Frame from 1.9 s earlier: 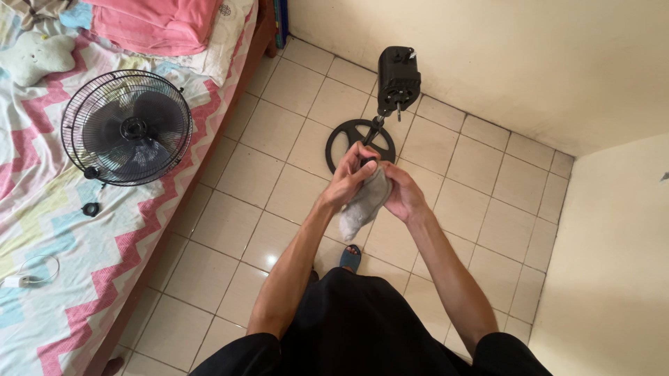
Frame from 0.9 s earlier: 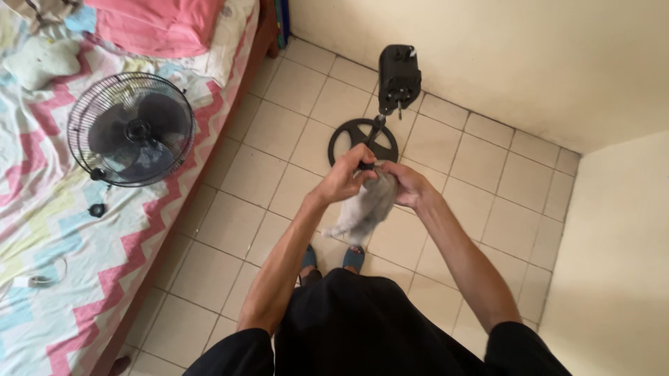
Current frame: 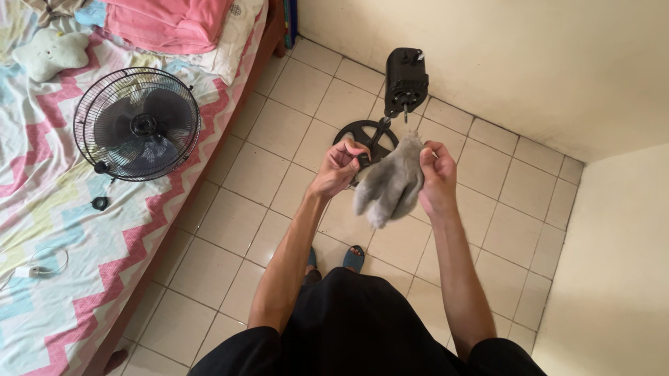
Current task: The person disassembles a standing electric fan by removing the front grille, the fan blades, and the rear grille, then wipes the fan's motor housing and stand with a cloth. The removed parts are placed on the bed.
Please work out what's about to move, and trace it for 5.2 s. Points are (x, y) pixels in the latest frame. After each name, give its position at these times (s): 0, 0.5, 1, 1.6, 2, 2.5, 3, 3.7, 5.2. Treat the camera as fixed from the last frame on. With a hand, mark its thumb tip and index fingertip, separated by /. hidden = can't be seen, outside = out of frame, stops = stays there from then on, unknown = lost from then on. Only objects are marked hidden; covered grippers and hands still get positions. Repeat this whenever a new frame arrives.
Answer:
grey cloth: (391, 183) (370, 166) (377, 183) (376, 178) (370, 190) (369, 190) (355, 191) (372, 170) (364, 185)
black power cord with plug: (363, 160) (364, 153) (366, 149) (365, 153) (367, 155) (368, 152) (375, 149) (369, 173) (367, 143)
left hand: (361, 162)/(358, 154) (368, 154)/(363, 149) (367, 150)/(363, 145) (362, 156)/(365, 146) (364, 156)/(369, 147) (369, 154)/(370, 143) (354, 137)/(354, 127) (360, 142)/(373, 140) (366, 145)/(369, 135)
right hand: (427, 149)/(420, 146) (388, 167)/(387, 167) (397, 167)/(395, 167) (394, 160)/(393, 153) (384, 162)/(380, 154) (384, 154)/(380, 152) (391, 155)/(383, 153) (368, 155)/(377, 148) (375, 150)/(380, 141)

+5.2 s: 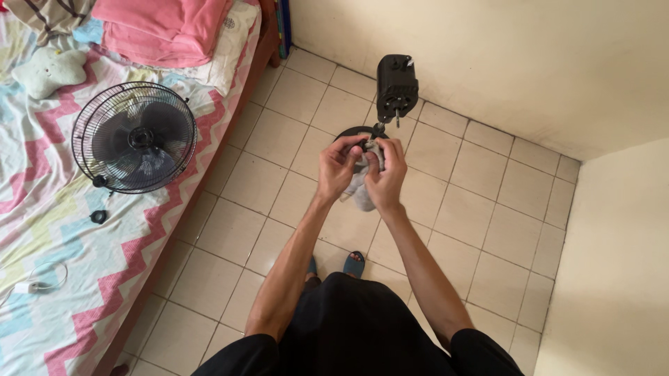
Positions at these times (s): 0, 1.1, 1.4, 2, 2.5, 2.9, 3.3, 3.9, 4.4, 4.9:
grey cloth: (361, 186) (365, 182) (384, 176) (371, 183) (381, 190) (356, 180) (351, 167) (315, 175) (348, 154) (315, 166)
black power cord with plug: (363, 145) (360, 149) (360, 144) (357, 150) (348, 153) (333, 166) (328, 183) (324, 193) (281, 201) (323, 204)
left hand: (362, 147)/(365, 137) (362, 153)/(364, 143) (366, 149)/(367, 138) (358, 139)/(358, 132) (357, 159)/(346, 146) (350, 157)/(336, 159) (347, 181)/(334, 180) (308, 203)/(306, 194) (241, 243)/(249, 227) (317, 170)/(315, 175)
right hand: (371, 151)/(376, 143) (378, 157)/(373, 152) (389, 145)/(390, 139) (374, 154)/(365, 146) (414, 158)/(401, 166) (375, 176)/(365, 169) (355, 181)/(347, 173) (331, 176)/(328, 169) (344, 160)/(341, 153) (332, 160)/(329, 152)

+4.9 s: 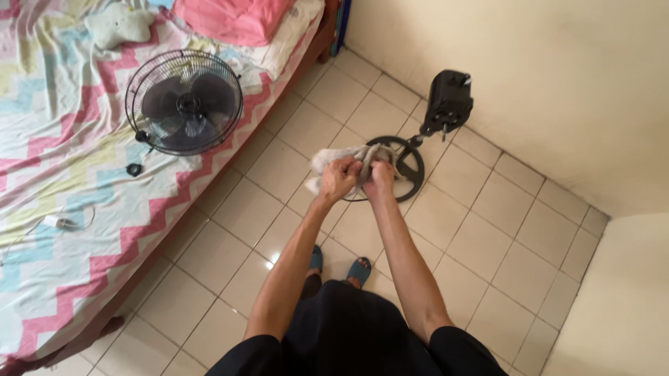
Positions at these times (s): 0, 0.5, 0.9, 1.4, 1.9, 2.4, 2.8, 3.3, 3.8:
grey cloth: (353, 160) (402, 141) (379, 163) (388, 151) (401, 156) (397, 148) (409, 144) (418, 217) (395, 171)
black power cord with plug: (354, 197) (362, 166) (375, 172) (380, 169) (378, 169) (344, 158) (342, 122) (369, 86) (408, 101)
left hand: (358, 162)/(355, 168) (349, 181)/(350, 187) (348, 189)/(347, 193) (387, 162)/(381, 166) (359, 172)/(354, 183) (296, 143)/(299, 152) (281, 121)/(283, 139) (352, 84)/(349, 86) (404, 96)/(426, 91)
right hand: (371, 157)/(369, 148) (390, 152)/(391, 142) (417, 153)/(413, 146) (391, 161)/(390, 153) (411, 149)/(409, 144) (416, 133)/(415, 130) (422, 139)/(423, 136) (422, 186)/(436, 196) (378, 151)/(391, 127)

